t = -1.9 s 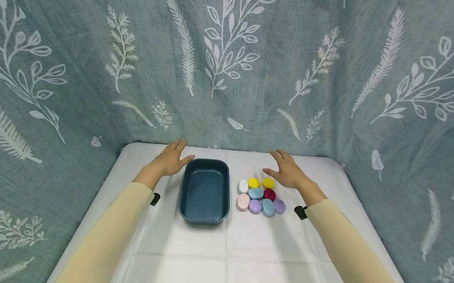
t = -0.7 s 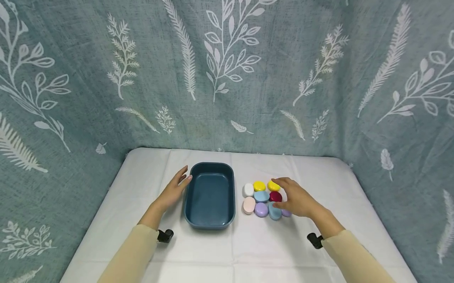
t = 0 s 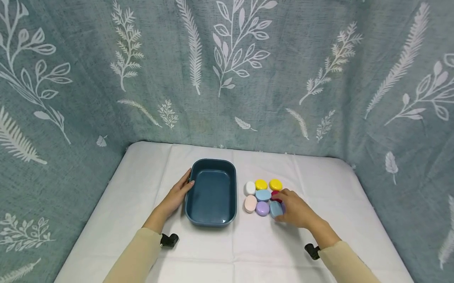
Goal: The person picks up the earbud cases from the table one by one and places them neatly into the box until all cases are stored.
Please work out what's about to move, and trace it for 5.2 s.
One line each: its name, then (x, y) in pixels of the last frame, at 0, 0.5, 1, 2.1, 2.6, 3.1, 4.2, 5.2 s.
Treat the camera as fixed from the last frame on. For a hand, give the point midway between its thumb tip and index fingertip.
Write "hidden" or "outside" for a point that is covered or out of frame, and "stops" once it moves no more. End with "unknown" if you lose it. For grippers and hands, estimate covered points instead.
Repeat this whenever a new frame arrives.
light blue oval earbud case: (276, 208) (277, 208) (276, 209) (270, 197) (256, 193) (242, 191) (225, 198) (222, 209)
right hand: (276, 206) (276, 208) (277, 207) (270, 195) (256, 190) (243, 189) (227, 196) (223, 208)

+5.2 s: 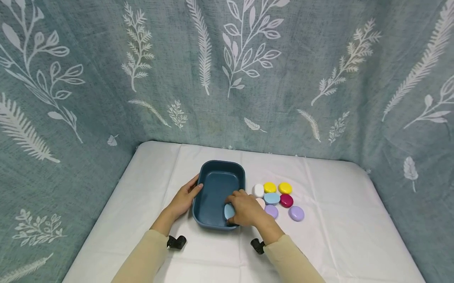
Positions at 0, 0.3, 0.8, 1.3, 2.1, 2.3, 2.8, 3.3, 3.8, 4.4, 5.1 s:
purple round earbud case: (271, 211) (271, 211) (271, 211) (271, 211) (272, 212) (272, 211) (273, 209) (267, 203) (254, 198) (234, 200) (221, 207)
right hand: (231, 210) (230, 205) (253, 196) (278, 199) (273, 210) (273, 210) (274, 206) (269, 200) (255, 196) (236, 198) (224, 204)

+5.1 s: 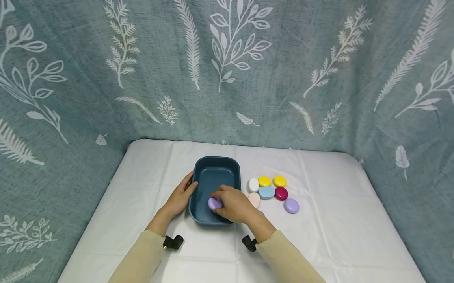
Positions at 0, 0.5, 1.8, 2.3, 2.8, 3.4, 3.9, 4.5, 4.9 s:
pink oval earbud case: (254, 200) (254, 200) (254, 200) (254, 200) (254, 200) (253, 194) (244, 183) (229, 183) (227, 188)
right hand: (218, 201) (216, 204) (243, 189) (258, 196) (255, 198) (254, 192) (245, 181) (231, 182) (229, 186)

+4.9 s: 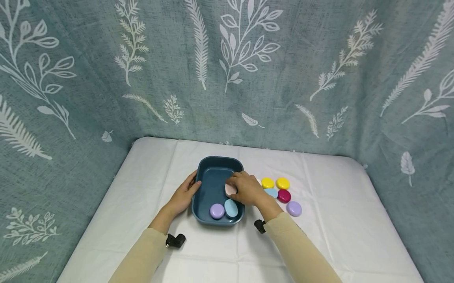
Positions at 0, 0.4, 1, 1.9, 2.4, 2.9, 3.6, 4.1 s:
light blue oval earbud case: (271, 193) (271, 193) (270, 193) (268, 193) (268, 195) (254, 181) (211, 198) (203, 206)
right hand: (233, 187) (232, 185) (248, 179) (270, 192) (270, 193) (255, 179) (214, 196) (209, 205)

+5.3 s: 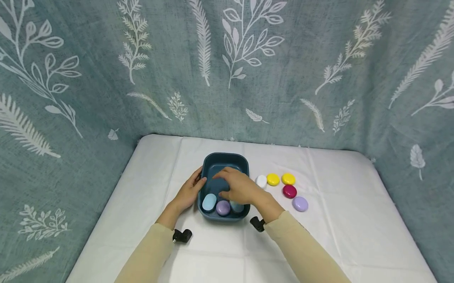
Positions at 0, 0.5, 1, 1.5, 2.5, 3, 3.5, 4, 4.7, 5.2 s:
white earbud case: (262, 182) (261, 182) (261, 182) (262, 181) (236, 167) (232, 171) stops
right hand: (222, 185) (252, 170) (261, 180) (262, 179) (236, 165) (234, 169) (234, 172) (244, 161) (272, 177) (273, 178)

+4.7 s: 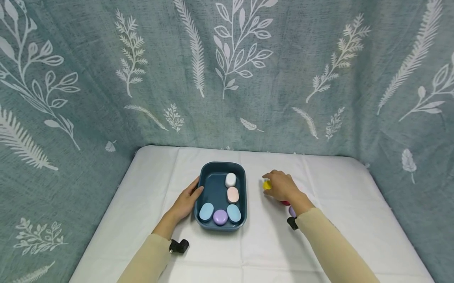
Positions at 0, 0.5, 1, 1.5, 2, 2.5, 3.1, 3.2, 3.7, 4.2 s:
yellow round earbud case: (268, 186) (267, 186) (260, 178) (238, 185) (221, 198) (219, 202) stops
right hand: (267, 183) (269, 184) (260, 178) (239, 184) (223, 196) (222, 199) (225, 194) (228, 191) (261, 181) (286, 191)

